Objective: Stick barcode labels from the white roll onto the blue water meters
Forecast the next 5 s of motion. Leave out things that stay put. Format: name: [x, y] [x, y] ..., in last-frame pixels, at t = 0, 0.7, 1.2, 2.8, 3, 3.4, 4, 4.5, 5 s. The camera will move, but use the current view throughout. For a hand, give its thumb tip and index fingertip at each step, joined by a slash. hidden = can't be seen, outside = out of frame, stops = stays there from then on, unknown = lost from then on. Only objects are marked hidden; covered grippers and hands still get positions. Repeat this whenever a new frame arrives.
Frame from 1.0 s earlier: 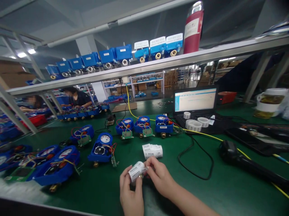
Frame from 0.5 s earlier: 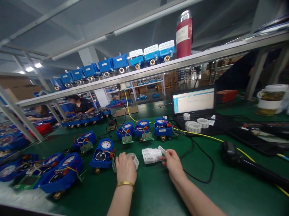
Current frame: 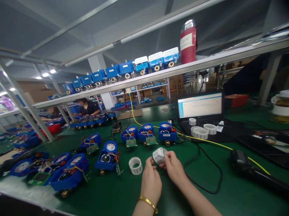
large white barcode label roll: [159, 156] [165, 167] [166, 171] [162, 169] stops
blue water meter with circuit board: [147, 134] [147, 134] [147, 134] [149, 137] [149, 143] [151, 144] [151, 142] stops
white barcode label: hidden hidden hidden hidden [166, 154] [161, 149] [153, 146] [154, 147] hidden
left hand: [153, 170]/[152, 157] [141, 133]/[140, 132] [158, 158]/[163, 159] [145, 136]/[146, 139] [145, 143]/[146, 147] [145, 144]/[147, 149] [146, 144]/[145, 143] [146, 144]/[149, 148] [150, 149]/[148, 148]

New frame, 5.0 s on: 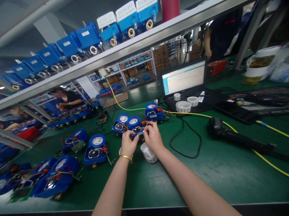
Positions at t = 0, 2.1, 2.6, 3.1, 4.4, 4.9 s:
blue water meter with circuit board: [136, 128] [138, 127] [138, 125] [139, 123] stops
blue water meter with circuit board: [121, 124] [121, 124] [121, 124] [121, 124] [121, 129] [120, 133]
left hand: [137, 136]/[135, 135] [136, 137]/[134, 131] [136, 133]/[133, 127] [131, 137]/[126, 128] [113, 130]/[111, 131] unknown

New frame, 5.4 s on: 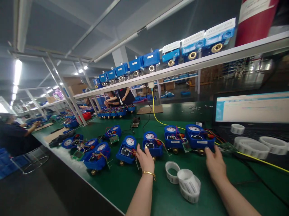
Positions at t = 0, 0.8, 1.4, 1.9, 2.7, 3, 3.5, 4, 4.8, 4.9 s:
blue water meter with circuit board: [153, 145] [150, 144] [148, 143] [147, 144] [148, 141] [149, 141] [152, 139] [154, 139] [153, 145] [153, 145]
left hand: [144, 148]/[138, 145] [162, 150]/[165, 147] [163, 150]/[164, 146] [147, 147]/[152, 143] [146, 142]/[149, 145] [147, 142]/[149, 145] [149, 140]/[149, 142] [154, 143]/[154, 143] [155, 167]/[158, 160] [159, 171]/[162, 164]

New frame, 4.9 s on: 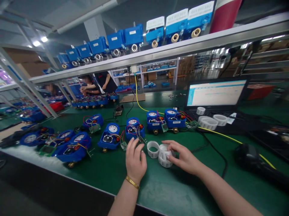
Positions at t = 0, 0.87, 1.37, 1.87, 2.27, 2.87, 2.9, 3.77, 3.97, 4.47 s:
large white barcode label roll: [165, 155] [166, 154] [166, 154] [162, 156] [163, 156] [160, 157] stops
left hand: [140, 151]/[144, 145] [159, 163]/[163, 160] [164, 158]/[162, 159] [154, 153]/[156, 157] [158, 156]/[158, 158] [153, 153]/[154, 157] [155, 153]/[155, 157] [154, 152]/[155, 160] [156, 154]/[158, 158] [155, 153]/[158, 156]
right hand: [169, 156]/[169, 155] [172, 152]/[171, 154] [169, 150]/[171, 154] [168, 151]/[168, 155] [168, 150]/[172, 157] [167, 152]/[169, 156] [167, 152]/[170, 157] [169, 153]/[166, 154] [168, 153]/[166, 154] [172, 153]/[166, 152]

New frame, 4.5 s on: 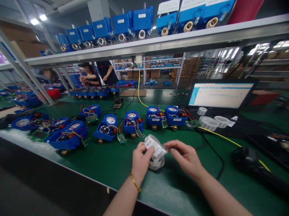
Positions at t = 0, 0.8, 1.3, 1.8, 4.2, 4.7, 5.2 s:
large white barcode label roll: [156, 151] [156, 150] [156, 151] [156, 151] [185, 160] stops
white barcode label: hidden hidden [160, 154] [161, 154] [155, 154] [134, 133] [131, 129]
left hand: [153, 148]/[156, 151] [156, 149]/[158, 155] [157, 152]/[159, 155] [157, 151]/[159, 155] [126, 121]/[128, 122] [121, 117]/[123, 119] [123, 118]/[124, 119]
right hand: [171, 149]/[165, 148] [167, 151]/[161, 149] [166, 152]/[162, 152] [168, 155]/[165, 158] [158, 151]/[159, 155] [138, 131]/[138, 133] [134, 128]/[135, 129]

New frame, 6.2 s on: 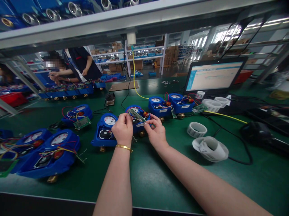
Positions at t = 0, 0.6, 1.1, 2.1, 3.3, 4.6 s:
left hand: [128, 115]/[130, 117] [128, 115]/[129, 117] [129, 117]/[131, 117] [128, 148]/[122, 137] [133, 145]/[125, 141] [197, 143]/[201, 143]
right hand: [145, 123]/[145, 124] [139, 126]/[150, 113] [154, 129]/[153, 120] [156, 135]/[152, 133] [155, 137]/[152, 134] [163, 134]/[155, 128]

